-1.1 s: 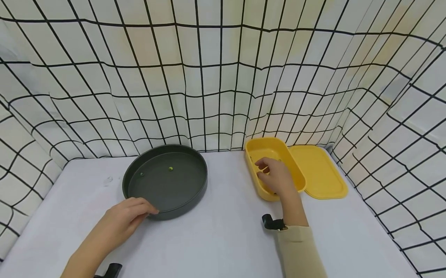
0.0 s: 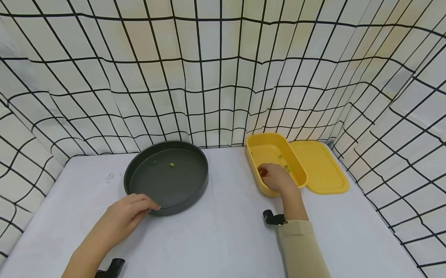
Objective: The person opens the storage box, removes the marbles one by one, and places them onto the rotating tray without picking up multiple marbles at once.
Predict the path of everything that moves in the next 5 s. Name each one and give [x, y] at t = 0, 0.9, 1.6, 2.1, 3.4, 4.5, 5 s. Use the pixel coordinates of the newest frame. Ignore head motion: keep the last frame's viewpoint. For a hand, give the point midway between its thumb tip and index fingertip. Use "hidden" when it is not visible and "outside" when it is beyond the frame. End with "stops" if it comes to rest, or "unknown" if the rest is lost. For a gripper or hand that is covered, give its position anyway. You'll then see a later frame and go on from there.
green glass marble: hidden hidden hidden hidden hidden [239, 164] [220, 163]
right hand: [251, 174] [252, 175] [251, 176] [250, 173] [244, 161] [231, 165] [211, 163]

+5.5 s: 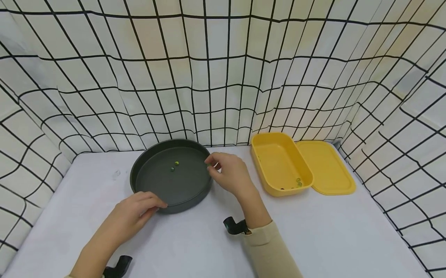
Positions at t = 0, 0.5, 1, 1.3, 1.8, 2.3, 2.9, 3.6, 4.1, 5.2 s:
green glass marble: [208, 166] [198, 176] [194, 181] [194, 183] [192, 186] [146, 186] stops
right hand: [200, 165] [192, 175] [187, 180] [186, 182] [184, 184] [184, 184] [185, 184] [211, 162] [252, 153] [252, 165]

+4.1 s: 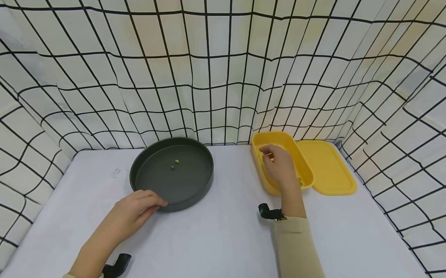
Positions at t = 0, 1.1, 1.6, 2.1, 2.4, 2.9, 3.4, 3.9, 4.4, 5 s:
green glass marble: hidden hidden hidden hidden hidden hidden hidden [255, 154] [238, 159] [230, 162]
right hand: [252, 153] [253, 164] [251, 163] [253, 169] [253, 162] [251, 168] [253, 164] [246, 155] [230, 158] [221, 161]

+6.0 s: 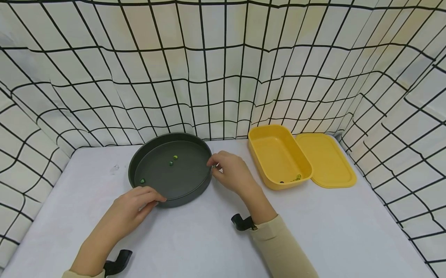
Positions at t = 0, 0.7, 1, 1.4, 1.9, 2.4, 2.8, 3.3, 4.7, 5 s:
green glass marble: [210, 167] [199, 175] [198, 176] [199, 176] [199, 176] [199, 177] [199, 177] [156, 187] stops
right hand: [203, 166] [192, 175] [191, 176] [191, 177] [191, 178] [191, 178] [191, 178] [198, 171] [254, 153] [255, 165]

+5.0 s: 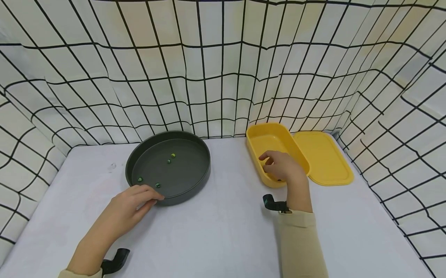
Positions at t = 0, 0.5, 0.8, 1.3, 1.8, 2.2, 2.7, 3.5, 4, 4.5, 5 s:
green glass marble: hidden hidden hidden hidden hidden [261, 152] [236, 148] [193, 166] [175, 178] [173, 186] hidden
right hand: [253, 164] [256, 171] [257, 172] [256, 172] [254, 167] [251, 150] [227, 149] [188, 167] [170, 178] [167, 186] [193, 175]

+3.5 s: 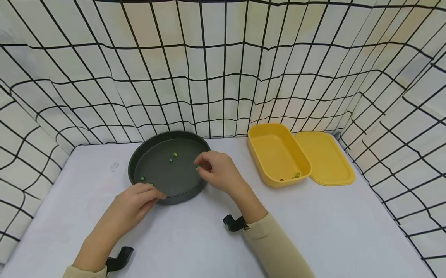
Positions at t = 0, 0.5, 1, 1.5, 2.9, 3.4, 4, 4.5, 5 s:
green glass marble: [196, 165] [178, 176] [176, 184] hidden [147, 186] stops
dark red glass marble: [282, 179] [282, 179] [282, 179] [282, 179] hidden hidden [268, 163] [257, 153] [231, 161]
right hand: [190, 167] [172, 177] [170, 185] [195, 175] [263, 182] [262, 182] [260, 165] [248, 153] [222, 161]

